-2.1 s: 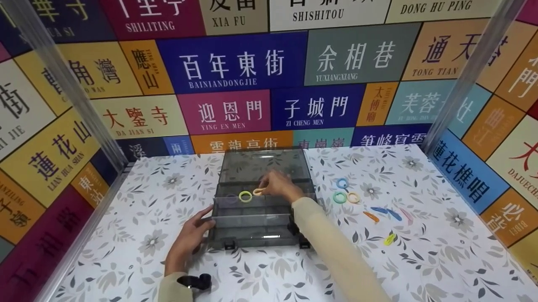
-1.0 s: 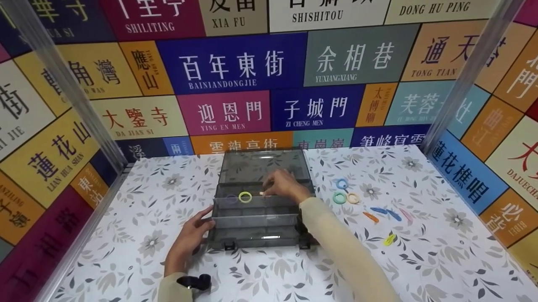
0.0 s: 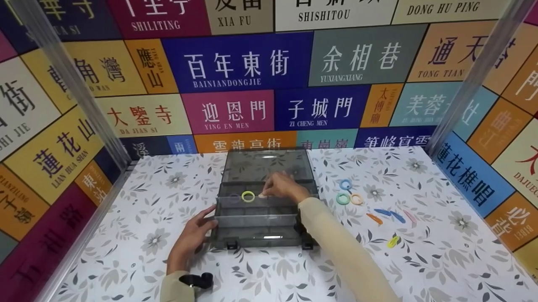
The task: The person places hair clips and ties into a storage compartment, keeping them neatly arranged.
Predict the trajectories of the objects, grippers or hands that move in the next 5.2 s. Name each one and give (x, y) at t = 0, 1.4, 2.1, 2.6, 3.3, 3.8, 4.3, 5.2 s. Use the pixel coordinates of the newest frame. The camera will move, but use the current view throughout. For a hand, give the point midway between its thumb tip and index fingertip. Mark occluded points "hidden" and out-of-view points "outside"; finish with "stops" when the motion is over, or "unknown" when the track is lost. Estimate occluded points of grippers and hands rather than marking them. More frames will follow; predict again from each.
right hand: (269, 191) (270, 190) (283, 180) (305, 173) (349, 176) (358, 188) (360, 193) (360, 195)

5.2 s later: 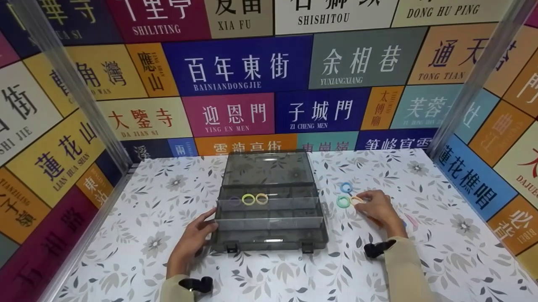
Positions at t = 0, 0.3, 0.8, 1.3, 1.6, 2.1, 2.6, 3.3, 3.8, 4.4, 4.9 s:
peach hair tie: (356, 200) (356, 199) (355, 194) (344, 190) (334, 191) (319, 188) (301, 184) (279, 181) (278, 188) (275, 193) (274, 194)
right hand: (361, 198) (360, 197) (357, 190) (348, 187) (339, 188) (324, 187) (304, 183) (284, 180) (282, 186) (281, 191) (281, 192)

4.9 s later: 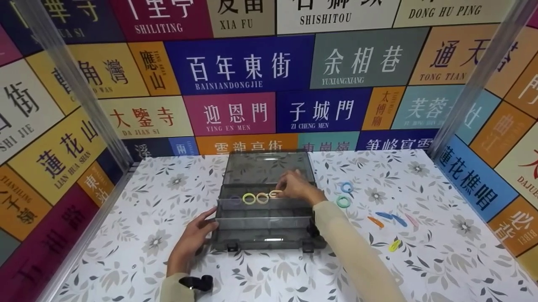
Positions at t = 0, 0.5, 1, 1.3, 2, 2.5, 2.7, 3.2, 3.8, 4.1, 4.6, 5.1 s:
right hand: (282, 191) (281, 191) (281, 189) (290, 185) (320, 182) (343, 190) (347, 192) (348, 198) stops

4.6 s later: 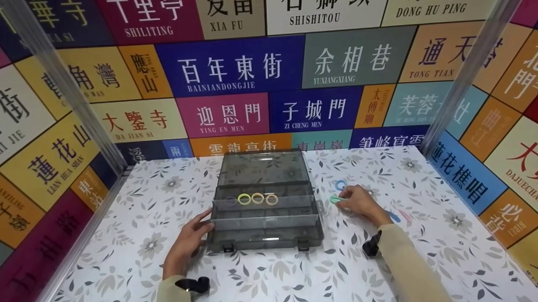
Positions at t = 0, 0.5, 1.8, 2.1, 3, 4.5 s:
mint green hair tie: (335, 200) (336, 200) (333, 199) (330, 190) (305, 182) (281, 189)
right hand: (342, 197) (343, 196) (341, 196) (338, 188) (314, 181) (291, 186)

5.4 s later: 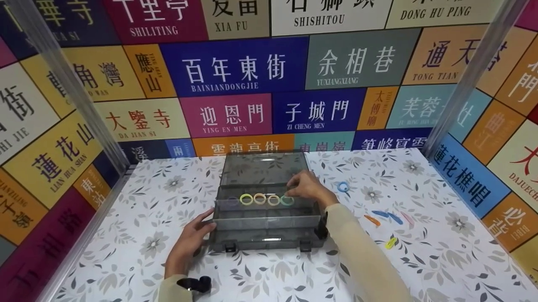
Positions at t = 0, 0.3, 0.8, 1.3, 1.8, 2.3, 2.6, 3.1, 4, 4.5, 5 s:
blue hair tie: (343, 187) (343, 187) (343, 187) (343, 187) (343, 186) (343, 187) (341, 187) (338, 182) (315, 177) (304, 183) (302, 188)
right hand: (292, 187) (300, 180) (330, 177) (347, 179) (348, 181) (346, 184) (346, 185) (344, 180) (321, 176) (310, 182) (308, 188)

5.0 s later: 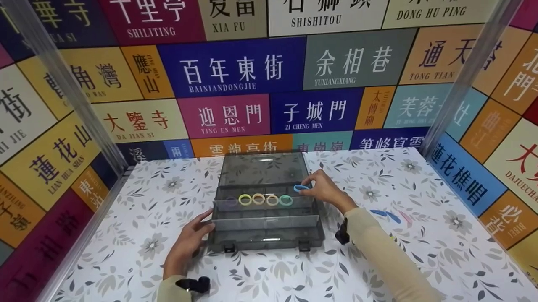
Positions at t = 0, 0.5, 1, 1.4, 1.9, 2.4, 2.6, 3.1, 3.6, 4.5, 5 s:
blue hair tie: (300, 188) (300, 190) (299, 192) (301, 199) stops
right hand: (306, 187) (306, 188) (305, 189) (304, 188) (314, 184) (348, 184) (364, 181) (395, 187) (406, 199) (411, 212) (409, 212)

